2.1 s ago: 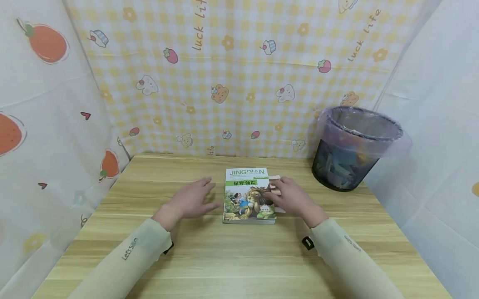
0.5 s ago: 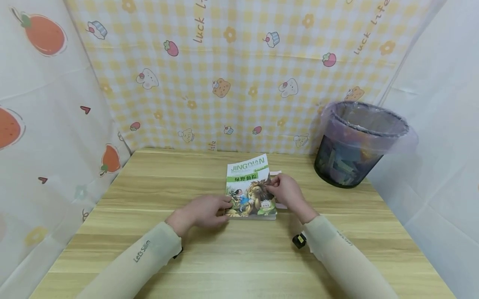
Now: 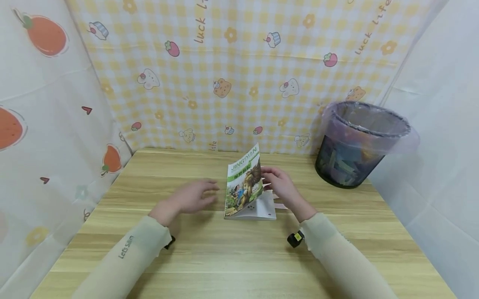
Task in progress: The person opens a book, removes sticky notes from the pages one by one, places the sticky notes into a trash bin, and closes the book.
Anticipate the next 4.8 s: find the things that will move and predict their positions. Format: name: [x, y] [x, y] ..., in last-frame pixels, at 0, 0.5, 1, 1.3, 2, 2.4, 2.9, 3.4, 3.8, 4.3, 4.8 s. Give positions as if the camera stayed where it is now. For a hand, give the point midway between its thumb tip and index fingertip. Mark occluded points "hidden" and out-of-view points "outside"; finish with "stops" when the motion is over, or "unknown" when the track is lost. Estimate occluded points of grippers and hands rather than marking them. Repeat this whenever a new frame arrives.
paperback book with illustrated green and white cover: [248, 189] [243, 191] [236, 188] [231, 189] [230, 190] stops
left hand: [215, 194] [201, 168] [209, 166] [214, 179] [222, 185] [221, 190] [222, 191] [228, 191] [229, 192] stops
right hand: [258, 173] [235, 182] [226, 194] [223, 197] [221, 199] [220, 200] [220, 201] [223, 201] [247, 182] [250, 185] [253, 182]

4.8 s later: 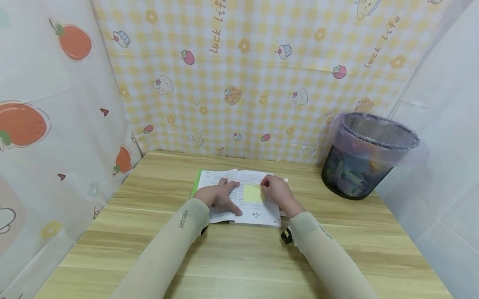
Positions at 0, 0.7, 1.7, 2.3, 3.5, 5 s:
yellow square sticky note: [254, 194] [256, 193] [338, 125] [380, 128] hidden hidden
right hand: [260, 188] [266, 186] [357, 125] [402, 129] [309, 155] [282, 177]

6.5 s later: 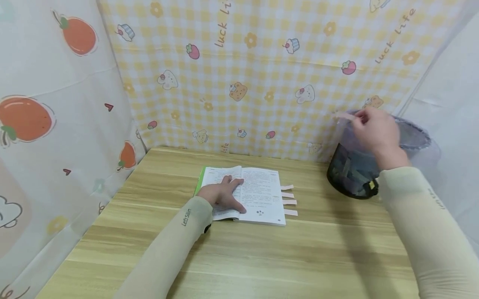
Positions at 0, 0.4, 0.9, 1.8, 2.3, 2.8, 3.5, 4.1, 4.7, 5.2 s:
pink sticky tab strip: [346, 115] [386, 125] hidden hidden hidden hidden hidden hidden hidden hidden
right hand: [355, 117] [399, 127] [375, 125] [279, 184] [276, 188] [274, 175] [278, 173] [271, 177] [265, 179] [248, 192]

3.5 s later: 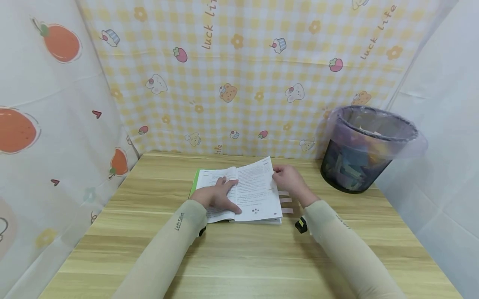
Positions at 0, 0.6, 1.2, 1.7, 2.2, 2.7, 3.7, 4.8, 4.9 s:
right hand: [271, 172] [265, 176] [258, 179] [242, 193] [230, 198] [226, 201] [226, 201] [268, 197] [268, 197]

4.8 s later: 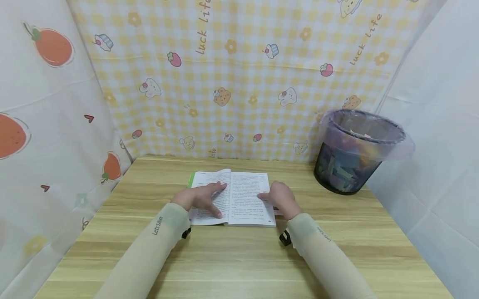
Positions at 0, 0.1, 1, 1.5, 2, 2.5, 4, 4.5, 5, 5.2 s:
right hand: [262, 199] [262, 199] [264, 192] [260, 181] [245, 183] [230, 194] [219, 201] [219, 201] [232, 198] [243, 198]

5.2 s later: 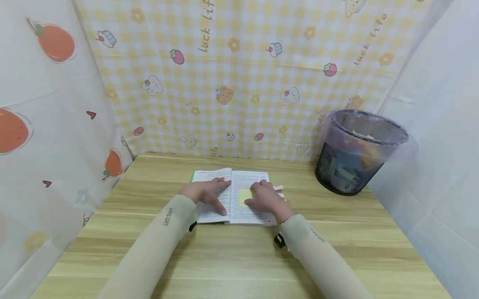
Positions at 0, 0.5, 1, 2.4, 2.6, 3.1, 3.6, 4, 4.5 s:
yellow square sticky note: [248, 198] [248, 198] [247, 198] [309, 134] [330, 123] [367, 124] [368, 135] hidden hidden
right hand: [244, 197] [247, 199] [248, 200] [320, 133] [341, 121] [384, 124] [390, 131] [368, 124] [311, 145]

